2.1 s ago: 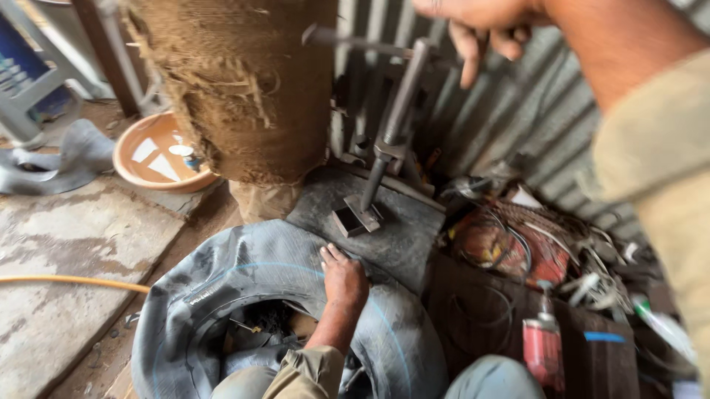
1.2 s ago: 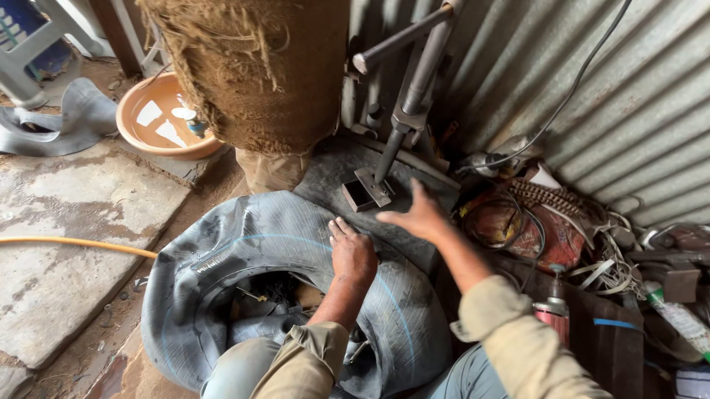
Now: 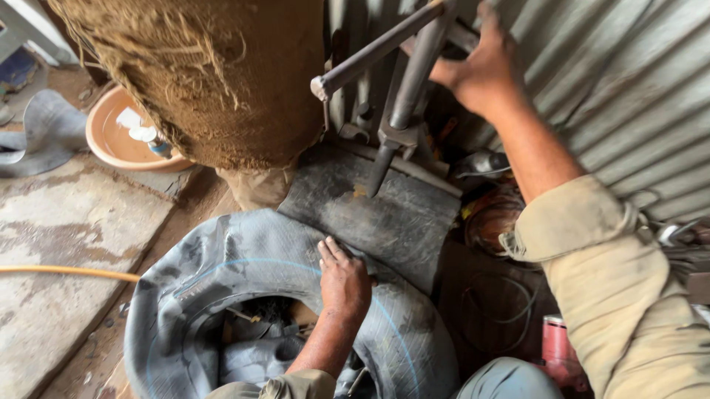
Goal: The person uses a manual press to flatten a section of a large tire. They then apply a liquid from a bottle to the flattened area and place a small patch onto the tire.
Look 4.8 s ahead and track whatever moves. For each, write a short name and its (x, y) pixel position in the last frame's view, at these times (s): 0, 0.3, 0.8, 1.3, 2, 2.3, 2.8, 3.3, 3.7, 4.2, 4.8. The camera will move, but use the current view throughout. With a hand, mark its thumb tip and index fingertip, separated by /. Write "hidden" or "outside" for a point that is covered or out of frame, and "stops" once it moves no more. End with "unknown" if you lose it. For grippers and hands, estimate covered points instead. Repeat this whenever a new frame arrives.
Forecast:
large gray rubber inner tube: (277, 268) (277, 268) (286, 267) (314, 301) (307, 361) (327, 270) (340, 249) (336, 251) (316, 240) (318, 246) (326, 245)
small rectangular metal pressing block: (449, 40) (454, 50) hidden hidden hidden (450, 59) stops
left hand: (375, 284)/(346, 258) (382, 283)/(348, 252) (365, 265)/(349, 255) (301, 259)/(314, 250) (244, 340)/(235, 321) (329, 240)/(318, 213) (335, 193)/(335, 181) (332, 185)/(323, 170) (274, 263)/(282, 268) (281, 255)/(269, 278) (396, 241)/(352, 189)
right hand: (421, 67)/(485, 3) (425, 77)/(463, 16) (452, 273)/(451, 264) (438, 331)/(437, 329) outside/(432, 394) (467, 284)/(463, 279) (434, 223)/(444, 214) (387, 207)/(400, 199) (385, 204)/(400, 200) (388, 204)/(405, 204) (392, 197)/(404, 198)

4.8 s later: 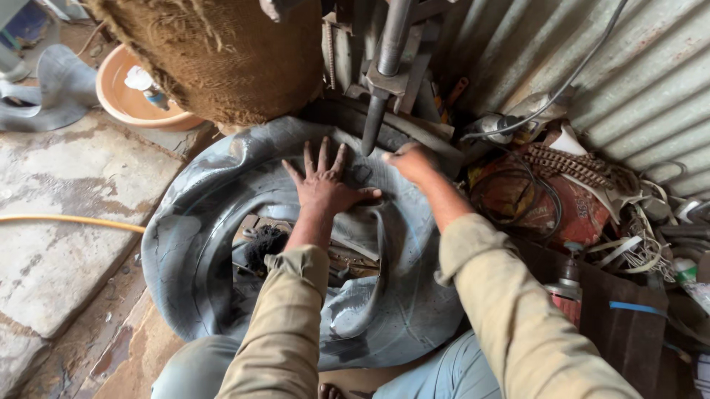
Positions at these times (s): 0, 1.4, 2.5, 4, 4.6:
large gray rubber inner tube: (316, 205) (312, 211) (327, 212) (332, 212) (317, 213)
small rectangular metal pressing block: outside outside outside (366, 11) (314, 170)
left hand: (381, 198)/(342, 145) (364, 203)/(346, 150) (368, 200)/(343, 147) outside (286, 170)/(290, 182)
right hand: (385, 160)/(398, 163) (346, 243)/(352, 243) (370, 188)/(377, 158) (359, 205)/(376, 159) (362, 201)/(378, 156)

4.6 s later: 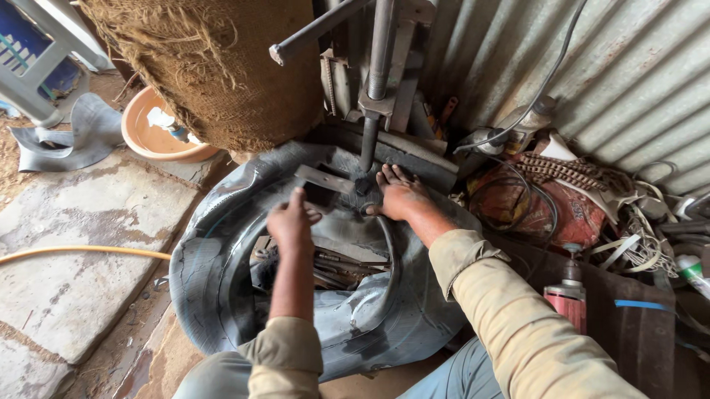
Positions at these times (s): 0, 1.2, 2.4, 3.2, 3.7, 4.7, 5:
large gray rubber inner tube: (327, 227) (293, 214) (293, 214) (332, 228) stops
small rectangular metal pressing block: (322, 185) (359, 182) (354, 188) (354, 186) stops
left hand: (297, 187)/(300, 198) (366, 205)/(334, 188) (370, 206)/(336, 185) (363, 204)/(349, 189) stops
right hand: (368, 213)/(380, 171) (373, 207)/(390, 157) (371, 201)/(375, 182) (397, 225)/(373, 210) (396, 228)/(373, 211) stops

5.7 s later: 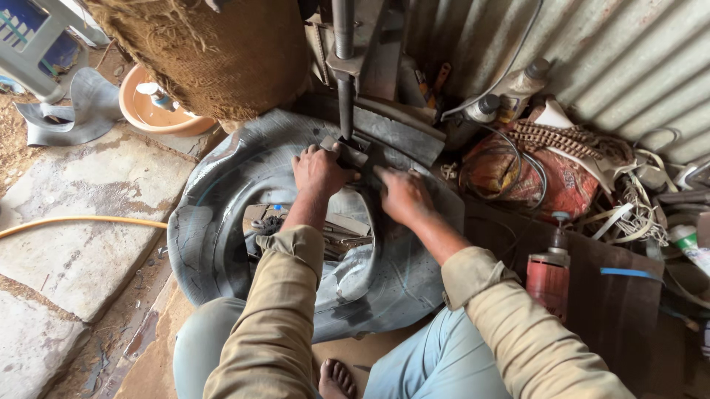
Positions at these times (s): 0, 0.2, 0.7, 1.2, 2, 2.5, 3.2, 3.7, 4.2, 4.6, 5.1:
large gray rubber inner tube: (288, 191) (284, 186) (284, 186) (285, 187) (282, 185) (284, 175) stops
small rectangular metal pressing block: (351, 156) (347, 155) (349, 154) (344, 151) (342, 148) (341, 148) (342, 147) (339, 148) (342, 150) stops
steel press screw with T-handle: (344, 28) (344, 28) (344, 28) (344, 28) (344, 28) outside outside outside outside (349, 0) outside
left hand: (358, 177)/(337, 147) (358, 176)/(337, 148) (352, 163)/(337, 145) stops
right hand: (386, 189)/(374, 168) (362, 164)/(366, 145) (357, 163)/(359, 148) (381, 145)/(389, 141) (379, 135)/(387, 137) outside outside outside unknown

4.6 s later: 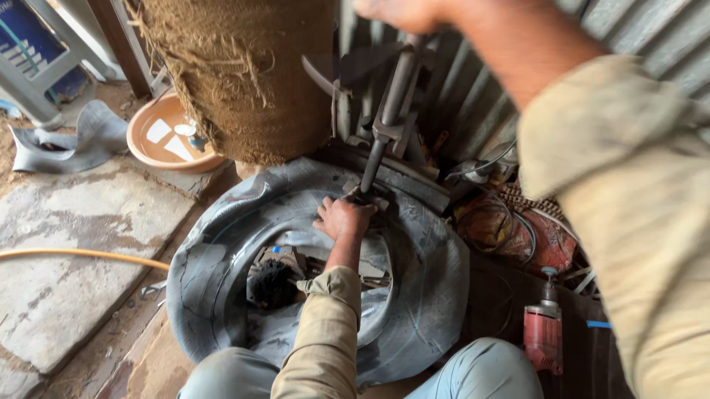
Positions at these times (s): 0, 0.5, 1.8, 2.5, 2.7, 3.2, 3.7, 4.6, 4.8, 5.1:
steel press screw with T-handle: (399, 82) (401, 79) (392, 82) (391, 82) (393, 81) (389, 85) (391, 77) (400, 76) (402, 63) (405, 64)
left hand: (376, 209)/(354, 195) (376, 207)/(356, 194) (375, 209)/(355, 193) (374, 207)/(355, 190) (374, 206)/(355, 190) (372, 206)/(355, 191) (373, 206)/(352, 189) (375, 207)/(357, 187) (380, 211)/(337, 182) (380, 214)/(327, 184)
right hand: (340, 3)/(358, 17) (385, 41)/(415, 46) (387, 55)/(388, 47) (397, 56)/(379, 45) (403, 46)/(386, 33) (384, 39)/(392, 33) (366, 30)/(415, 26) (425, 10)/(447, 32) (424, 101)/(453, 42) unknown

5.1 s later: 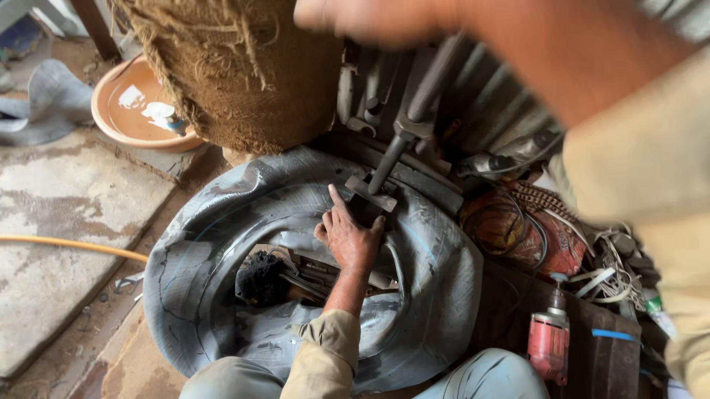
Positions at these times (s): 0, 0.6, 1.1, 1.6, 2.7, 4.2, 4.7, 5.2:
steel press screw with T-handle: (444, 67) (442, 63) (429, 72) (441, 67) (440, 55) (440, 59) (475, 43) (441, 80)
left hand: (386, 222)/(327, 187) (381, 219)/(323, 184) (384, 200)/(343, 155) (599, 133)/(541, 135) (602, 199)/(555, 182) (626, 188)/(615, 99) (509, 166)/(554, 136) (404, 78)/(393, 71)

